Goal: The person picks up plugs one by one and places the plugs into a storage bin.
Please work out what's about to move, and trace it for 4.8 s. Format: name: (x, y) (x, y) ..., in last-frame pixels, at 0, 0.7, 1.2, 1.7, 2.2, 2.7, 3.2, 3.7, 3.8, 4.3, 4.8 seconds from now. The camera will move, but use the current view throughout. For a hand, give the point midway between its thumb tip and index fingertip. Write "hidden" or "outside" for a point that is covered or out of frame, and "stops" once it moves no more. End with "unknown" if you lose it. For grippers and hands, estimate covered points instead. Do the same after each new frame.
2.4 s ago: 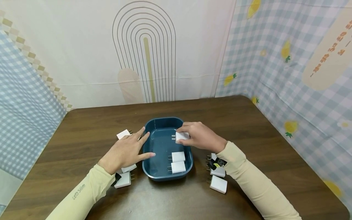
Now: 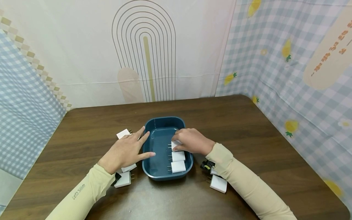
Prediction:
right hand: (173, 146) (175, 148) (175, 149) (175, 149) (175, 148) (177, 146) (181, 144) (197, 145) (199, 147) (208, 151) (210, 155)

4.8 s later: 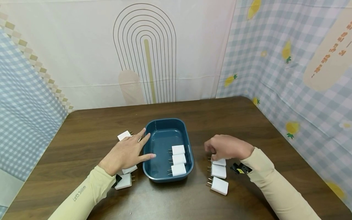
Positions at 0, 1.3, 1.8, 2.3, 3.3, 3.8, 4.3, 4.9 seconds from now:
white plug adapter: (219, 161) (218, 160) (217, 159) (213, 156) (211, 153) (209, 149) (206, 146) (203, 142)
right hand: (211, 156) (214, 159) (213, 158) (212, 157) (210, 156) (206, 152) (203, 149) (200, 143)

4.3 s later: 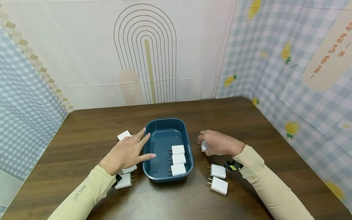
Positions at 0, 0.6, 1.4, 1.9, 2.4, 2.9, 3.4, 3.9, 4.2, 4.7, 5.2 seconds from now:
white plug adapter: (206, 146) (203, 142) (198, 138) (194, 136) (191, 136) (188, 136) (185, 135) (182, 135) (180, 136) (179, 137) (178, 138)
right hand: (203, 149) (199, 143) (195, 139) (191, 138) (188, 137) (185, 137) (182, 136) (180, 136) (178, 136) stops

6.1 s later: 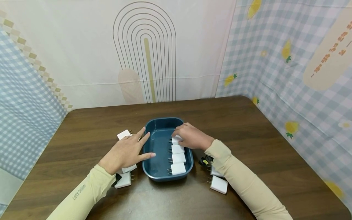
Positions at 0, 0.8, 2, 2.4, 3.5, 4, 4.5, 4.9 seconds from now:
right hand: (176, 140) (176, 142) (176, 143) (176, 143) (175, 143) (175, 141) (180, 138) (185, 140)

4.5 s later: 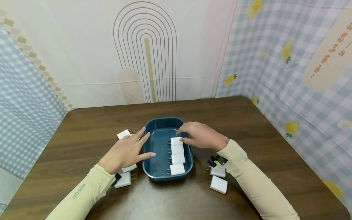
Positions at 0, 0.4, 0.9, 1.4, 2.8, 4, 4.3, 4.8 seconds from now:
white plug adapter: (218, 171) (218, 171) (218, 171) (218, 171) (218, 169) (214, 167) (211, 163) (206, 156)
right hand: (180, 138) (185, 140) (191, 143) (201, 152) (212, 168) (209, 168) (207, 164) (202, 158)

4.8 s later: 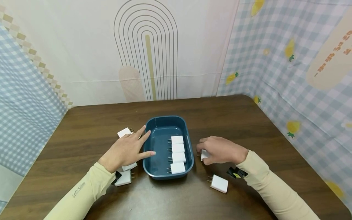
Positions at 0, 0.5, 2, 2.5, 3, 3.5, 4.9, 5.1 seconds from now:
white plug adapter: (207, 156) (204, 152) (194, 136) (191, 134) (186, 133) (184, 132) (180, 132) (180, 132)
right hand: (202, 157) (199, 153) (190, 136) (187, 134) (182, 134) (179, 133) (176, 133) (176, 132)

